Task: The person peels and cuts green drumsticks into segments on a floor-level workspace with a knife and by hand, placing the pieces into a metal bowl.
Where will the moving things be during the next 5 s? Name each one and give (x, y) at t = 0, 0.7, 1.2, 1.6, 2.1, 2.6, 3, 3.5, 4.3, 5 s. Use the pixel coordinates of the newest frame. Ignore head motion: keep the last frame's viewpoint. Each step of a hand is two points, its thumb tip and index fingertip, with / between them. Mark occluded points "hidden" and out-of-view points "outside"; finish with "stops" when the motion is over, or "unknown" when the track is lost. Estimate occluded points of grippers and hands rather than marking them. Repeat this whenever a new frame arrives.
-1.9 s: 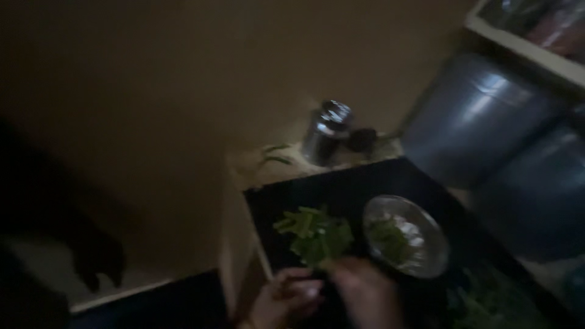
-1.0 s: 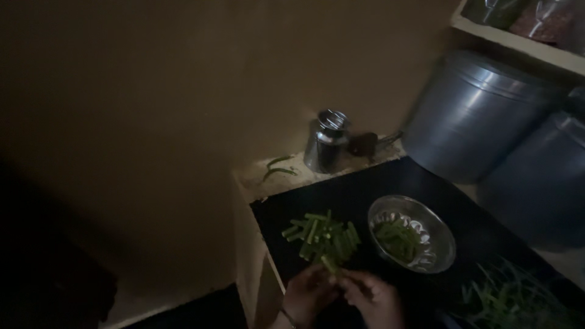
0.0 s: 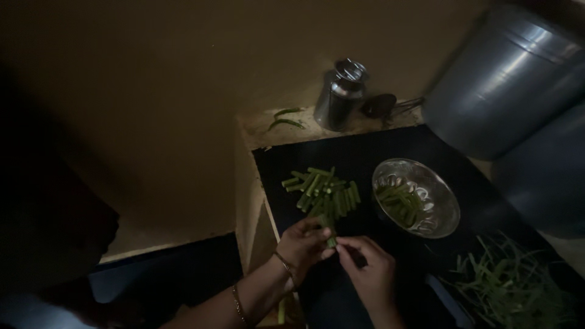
green drumstick segment: (328, 234) (322, 237) (322, 250) (318, 242) (325, 245) (323, 247) (325, 257) stops
left hand: (328, 229)/(323, 221) (327, 237)/(320, 231) (322, 245)/(332, 235) (315, 228)/(327, 236) (322, 234)/(326, 239) (321, 240)/(322, 239) (325, 245)/(330, 240) (330, 244)/(339, 244) (326, 242)/(328, 243) (330, 251)/(326, 248)
right hand: (340, 247)/(341, 238) (337, 252)/(340, 246) (387, 235)/(388, 231) (418, 241)/(422, 237) (388, 259)/(387, 251) (332, 268)/(335, 262) (335, 268)/(342, 273) (436, 264)/(444, 261) (335, 276)/(335, 264) (336, 275)/(344, 279)

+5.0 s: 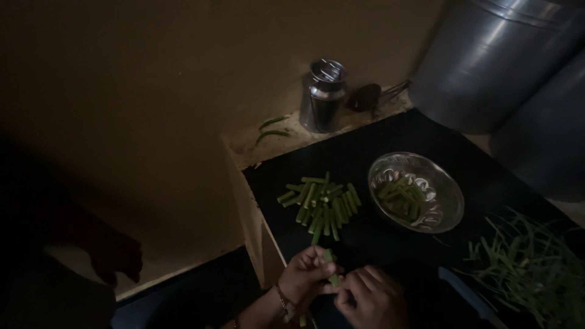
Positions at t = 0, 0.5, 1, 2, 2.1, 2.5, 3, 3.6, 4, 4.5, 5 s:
green drumstick segment: (331, 267) (329, 268) (329, 267) (335, 260) (334, 257) (333, 264) (335, 266) (348, 262) (346, 257) stops
left hand: (333, 262)/(329, 259) (326, 255)/(330, 257) (327, 261)/(329, 259) (330, 258)/(345, 248) (330, 258)/(343, 247) (329, 262)/(334, 251) (333, 259)/(331, 253) (343, 268)/(343, 256) (343, 266)/(347, 243) (335, 255)/(344, 241) (338, 258)/(342, 240)
right hand: (342, 287)/(350, 290) (343, 289)/(340, 277) (340, 288)/(339, 271) (416, 248)/(420, 242) (374, 264)/(369, 254) (349, 297)/(345, 281) (341, 282)/(341, 270) (376, 266)/(377, 263) (381, 241)/(379, 233) (450, 255)/(450, 243) (355, 284)/(353, 271)

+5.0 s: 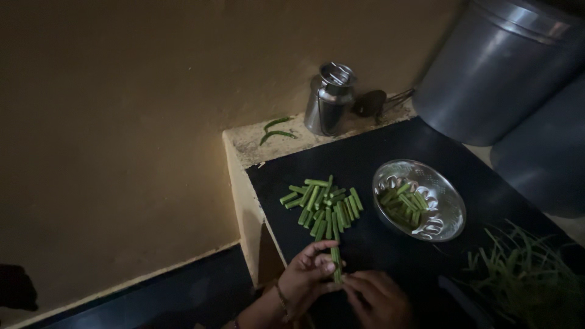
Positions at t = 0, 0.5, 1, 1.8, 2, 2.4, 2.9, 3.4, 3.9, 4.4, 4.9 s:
green drumstick segment: (336, 264) (330, 269) (339, 269) (337, 266) (337, 267) (339, 271) (343, 283) (325, 270) (323, 267) (320, 268) (325, 269)
left hand: (332, 263)/(336, 244) (327, 269)/(329, 251) (334, 265)/(340, 248) (333, 262)/(334, 245) (333, 263)/(334, 246) (336, 269)/(339, 251) (337, 278)/(347, 261) (323, 260)/(331, 248) (325, 262)/(328, 247) (320, 262)/(322, 247) (323, 264)/(328, 249)
right hand: (348, 290)/(347, 276) (343, 290)/(349, 281) (451, 268)/(460, 269) (345, 288)/(344, 275) (346, 282)/(351, 283) (347, 289)/(352, 288) (381, 277)/(388, 274) (362, 223)/(354, 228) (485, 270)/(484, 263) (334, 291)/(333, 280) (400, 274)/(406, 269)

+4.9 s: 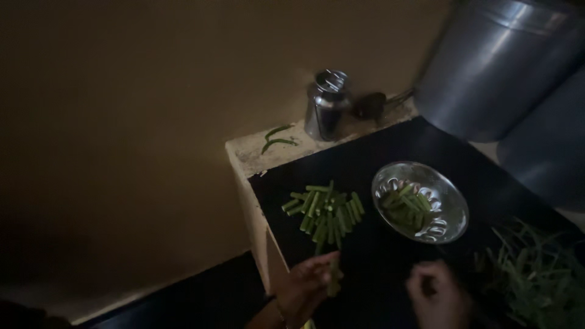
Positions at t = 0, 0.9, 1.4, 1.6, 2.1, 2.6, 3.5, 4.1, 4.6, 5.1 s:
green drumstick segment: (334, 275) (414, 216) (415, 222) stops
green drumstick segment: (320, 242) (320, 242) (322, 236) (324, 225) (319, 230) (319, 225) (314, 244) (325, 252) (327, 260) (329, 257)
left hand: (329, 270)/(334, 255) (331, 264)/(334, 258) (309, 240)/(316, 232) (319, 229)/(318, 220) (314, 222)/(315, 217) (315, 222)/(317, 216) (308, 245)/(316, 239) (325, 252)/(331, 245) (327, 258)/(336, 253) (328, 258)/(339, 248)
right hand: (410, 277)/(416, 272) (412, 227)/(421, 207) (317, 263)/(328, 229) (327, 244)/(326, 207) (326, 243)/(328, 229) (326, 245)/(331, 240) (426, 242)/(431, 243) (340, 274)/(343, 261) (412, 253)/(416, 247) (349, 283)/(348, 266)

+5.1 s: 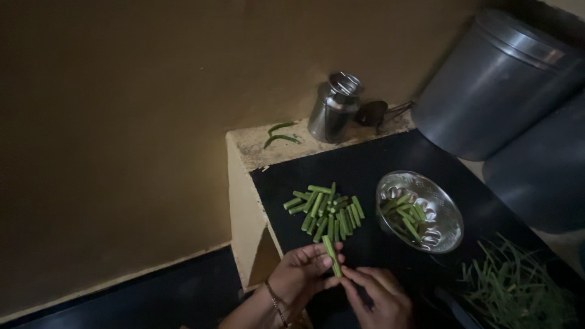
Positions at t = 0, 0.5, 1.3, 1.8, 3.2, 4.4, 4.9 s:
green drumstick segment: (332, 256) (329, 256) (330, 258) (336, 285) (334, 271) (334, 279) (332, 279)
left hand: (328, 257)/(339, 248) (328, 259)/(336, 250) (330, 262)/(337, 254) (333, 291)/(348, 281) (333, 278)/(339, 269) (332, 286)/(342, 276) (330, 285)/(338, 275)
right hand: (346, 285)/(347, 267) (342, 283)/(344, 270) (342, 275)/(348, 272) (414, 250)/(423, 241) (349, 295)/(348, 285) (383, 289)/(382, 270) (349, 303)/(346, 291)

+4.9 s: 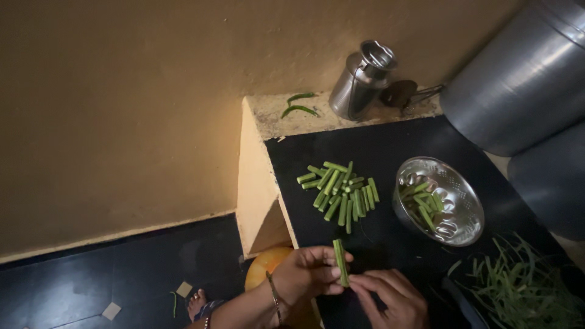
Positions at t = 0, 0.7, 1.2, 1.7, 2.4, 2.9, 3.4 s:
green drumstick segment: (341, 263) (339, 269) (322, 259) (322, 269) (337, 266) (434, 195) hidden
left hand: (339, 269)/(348, 259) (341, 277)/(352, 270) (325, 264)/(331, 260) (323, 271)/(329, 267) (334, 279)/(330, 273) (324, 260)/(323, 258) (334, 231)/(334, 222)
right hand: (356, 288)/(355, 276) (367, 280)/(370, 272) (384, 244)/(389, 235) (447, 297)/(439, 290) (343, 287)/(347, 264) (416, 214)/(426, 200) (360, 235)/(369, 240)

